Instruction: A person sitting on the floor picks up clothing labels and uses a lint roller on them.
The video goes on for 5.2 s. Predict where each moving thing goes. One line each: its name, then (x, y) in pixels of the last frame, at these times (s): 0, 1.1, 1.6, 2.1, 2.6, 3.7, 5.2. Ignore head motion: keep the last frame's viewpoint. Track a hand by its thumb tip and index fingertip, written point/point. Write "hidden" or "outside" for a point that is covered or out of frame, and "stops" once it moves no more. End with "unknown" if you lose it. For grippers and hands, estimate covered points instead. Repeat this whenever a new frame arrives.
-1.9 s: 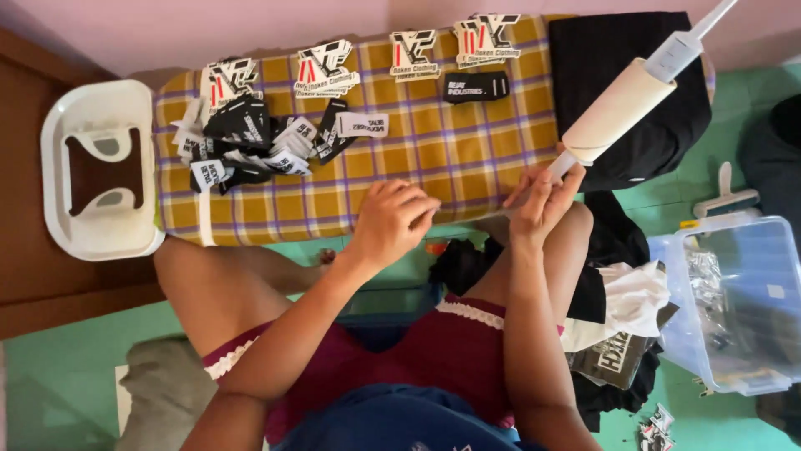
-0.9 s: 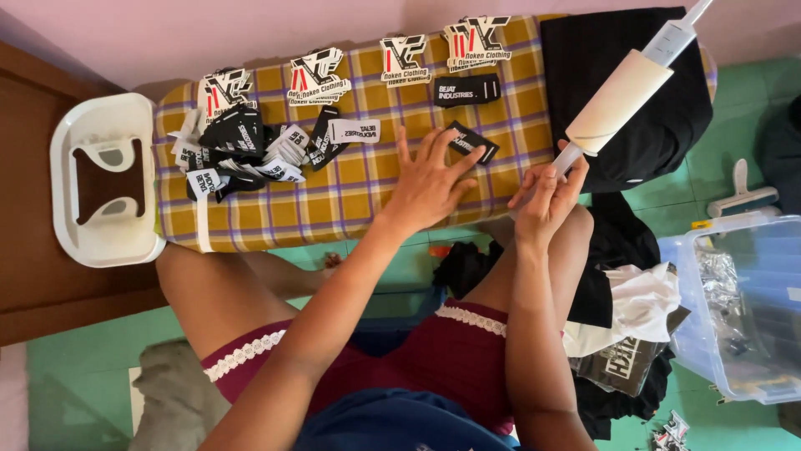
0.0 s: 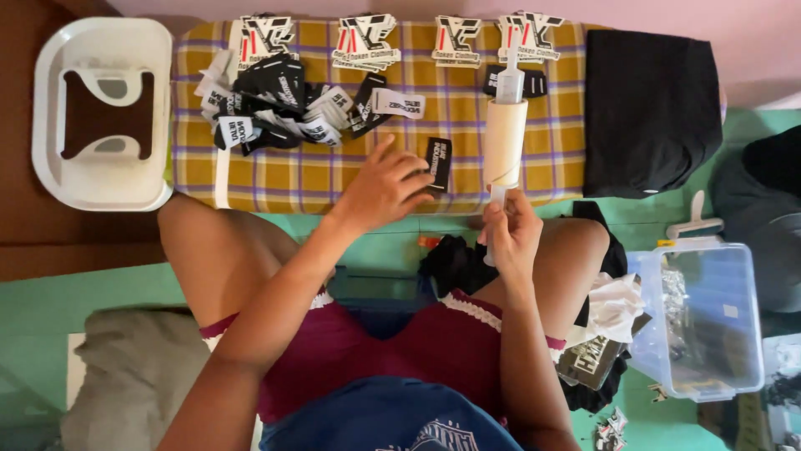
white lint roller: (506, 144) (455, 168) (478, 162) (522, 141) (620, 90) (628, 94) (451, 118)
black Bejay Industries label: (437, 164) (429, 178) (432, 174) (428, 176) (445, 165) (515, 115) (509, 116)
black Bejay Industries label with white back: (398, 104) (398, 104) (398, 104) (398, 104) (398, 104) (398, 104) (422, 143)
black Bejay Industries label: (368, 124) (368, 124) (368, 124) (368, 124) (368, 124) (368, 124) (388, 142)
left hand: (436, 198)/(429, 183) (422, 186)/(423, 175) (419, 183)/(422, 174) (417, 185)/(420, 175) (446, 177)/(451, 168) (546, 161)/(534, 128) (422, 201)/(408, 148)
right hand: (494, 199)/(483, 205) (458, 229)/(471, 220) (483, 228)/(493, 218) (511, 213)/(519, 204) (577, 151)/(573, 137) (585, 146)/(579, 133) (446, 178)/(438, 159)

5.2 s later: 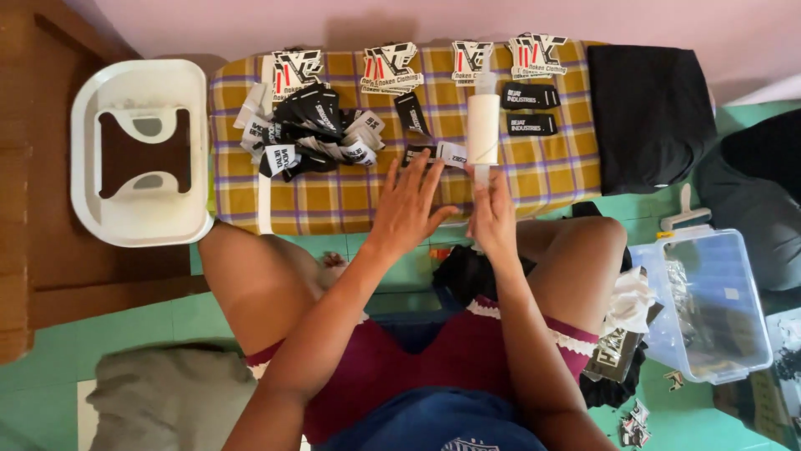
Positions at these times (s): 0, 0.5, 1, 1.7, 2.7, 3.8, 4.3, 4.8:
white lint roller: (483, 129) (508, 142) (497, 163) (477, 174) (526, 158) (490, 170) (478, 174) (476, 175)
black Bejay Industries label with white back: (451, 154) (460, 175) (458, 176) (451, 178) (462, 186) (456, 186) stops
black Bejay Industries label: (419, 155) (397, 150) stops
left hand: (460, 208)/(443, 160) (448, 227)/(445, 190) (441, 218)/(442, 193) (444, 216)/(440, 194) (461, 180)/(448, 177) (458, 197)/(450, 194) (444, 191)/(444, 194) (448, 189)/(444, 193)
right hand: (483, 184)/(472, 167) (499, 199)/(492, 190) (503, 224)/(493, 215) (498, 239)/(493, 233) (514, 208)/(506, 193) (499, 222)/(491, 213) (489, 230)/(487, 223) (487, 230)/(487, 222)

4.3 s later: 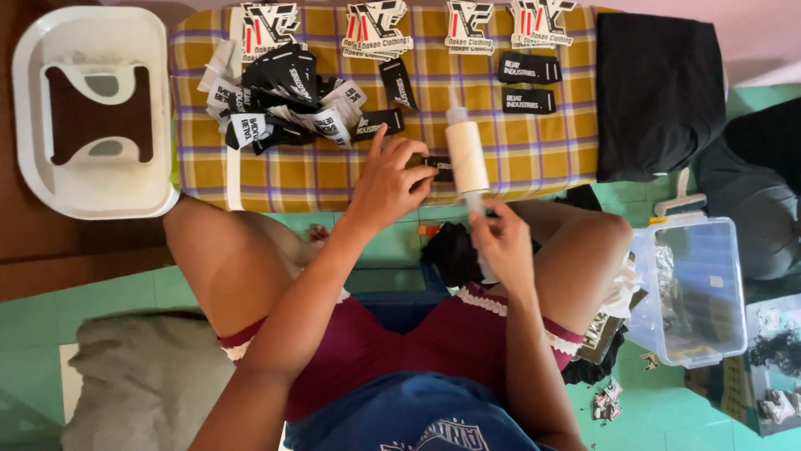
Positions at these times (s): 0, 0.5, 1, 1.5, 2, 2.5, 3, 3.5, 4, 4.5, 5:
white lint roller: (467, 157) (464, 157) (508, 148) (482, 153) (479, 153) (483, 158) (491, 158) (485, 159) (485, 159) (502, 158) (486, 162)
black Bejay Industries label with white back: (438, 168) (440, 168) (444, 155) (442, 155) (441, 156) (442, 158) (445, 157) (446, 157) (446, 154) (452, 154) (449, 168)
left hand: (430, 173)/(430, 176) (434, 172)/(429, 175) (440, 179)/(442, 175) (429, 168)/(438, 150) (438, 174)/(433, 142) (441, 179)/(434, 142) (450, 179)/(443, 139) (447, 179)/(437, 152) (448, 178)/(439, 162) (440, 173)/(441, 153) (421, 171)/(442, 163)
right hand: (475, 217)/(474, 209) (472, 218)/(473, 209) (495, 204)/(494, 199) (476, 209)/(474, 200) (482, 209)/(482, 200) (484, 218)/(484, 207) (493, 214)/(489, 207) (482, 218)/(480, 210) (483, 221)/(482, 210) (500, 217)/(500, 207) (486, 220)/(484, 209)

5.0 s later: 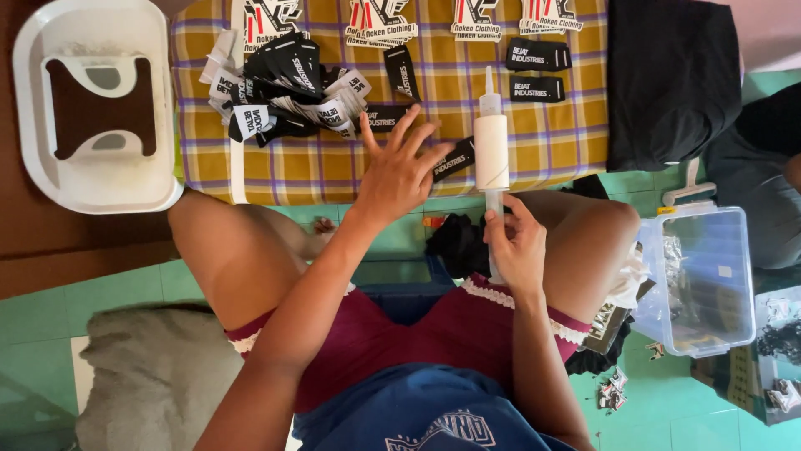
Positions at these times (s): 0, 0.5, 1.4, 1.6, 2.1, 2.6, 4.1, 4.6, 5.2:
white lint roller: (492, 152) (474, 154) (570, 117) (671, 55) (678, 95) (691, 98) (640, 85) (632, 85) (467, 146)
black Bejay Industries label with white back: (454, 158) (446, 152) (450, 152) (452, 151) (469, 146) (532, 103) (533, 86) stops
black Bejay Industries label: (400, 73) (400, 73) (400, 73) (400, 73) (400, 73) (400, 73) (400, 69) (472, 140) (442, 162)
left hand: (426, 162)/(447, 153) (445, 166)/(442, 144) (441, 171)/(445, 147) (442, 165)/(436, 159) (462, 163)/(471, 135) (521, 122)/(525, 112) (449, 129)/(416, 83) (468, 180)/(468, 160) (441, 180)/(435, 178)
right hand: (493, 210)/(490, 200) (477, 214)/(472, 201) (548, 179)/(549, 175) (610, 117)/(613, 106) (617, 150)/(618, 139) (630, 151)/(629, 140) (592, 141)/(596, 126) (585, 139)/(589, 128) (475, 208)/(473, 194)

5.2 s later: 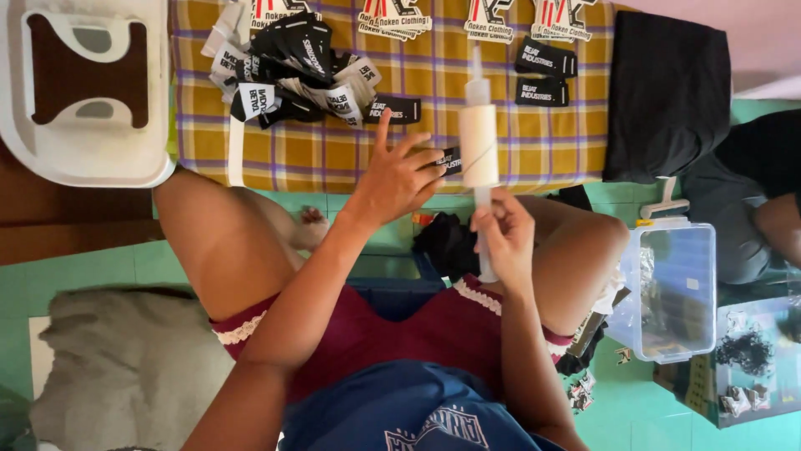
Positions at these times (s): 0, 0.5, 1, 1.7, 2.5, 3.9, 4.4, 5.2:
white lint roller: (478, 147) (505, 153) (520, 152) (541, 164) (521, 160) (516, 150) (483, 155) (518, 141)
black Bejay Industries label: (448, 160) (458, 159) (460, 158) (449, 146) (460, 159) (470, 142) (448, 150) (471, 141)
left hand: (449, 178)/(441, 175) (447, 173)/(439, 171) (448, 173)/(441, 171) (455, 176)/(446, 169) (446, 151)/(450, 148) (438, 164)/(456, 162) stops
right hand: (481, 208)/(480, 195) (492, 213)/(500, 201) (511, 219)/(514, 206) (518, 214)/(522, 206) (503, 212)/(508, 200) (505, 221)/(515, 202) (493, 220)/(496, 207) (519, 208)/(527, 199)

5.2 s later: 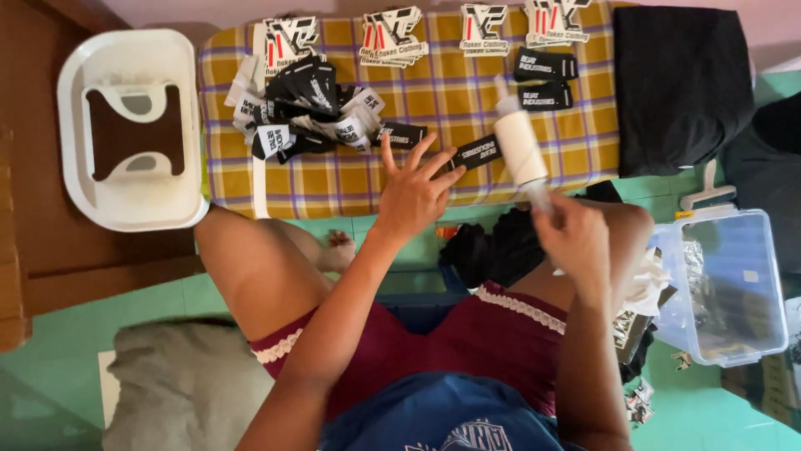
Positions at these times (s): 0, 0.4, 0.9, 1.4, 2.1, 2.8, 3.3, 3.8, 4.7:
white lint roller: (521, 148) (695, 41) (634, 50) (526, 114) (484, 143) (501, 141) (528, 143) (496, 174) (518, 175)
black Bejay Industries label: (476, 153) (477, 157) (480, 156) (472, 153) (465, 170) (474, 155) (470, 164) (462, 176) (476, 172)
left hand: (444, 180)/(462, 174) (443, 175)/(459, 174) (464, 160)/(481, 163) (480, 169)/(468, 150) (458, 173)/(463, 174) (472, 185)/(469, 181) (442, 203)/(466, 183) (442, 196)/(456, 179) (451, 193)/(446, 189)
right hand: (529, 213)/(537, 203) (642, 105)/(634, 86) (595, 125)/(585, 125) (534, 182)/(535, 166) (509, 205)/(516, 183) (527, 201)/(535, 182) (546, 203)/(533, 193) (495, 248)/(492, 232) (503, 242)/(495, 253)

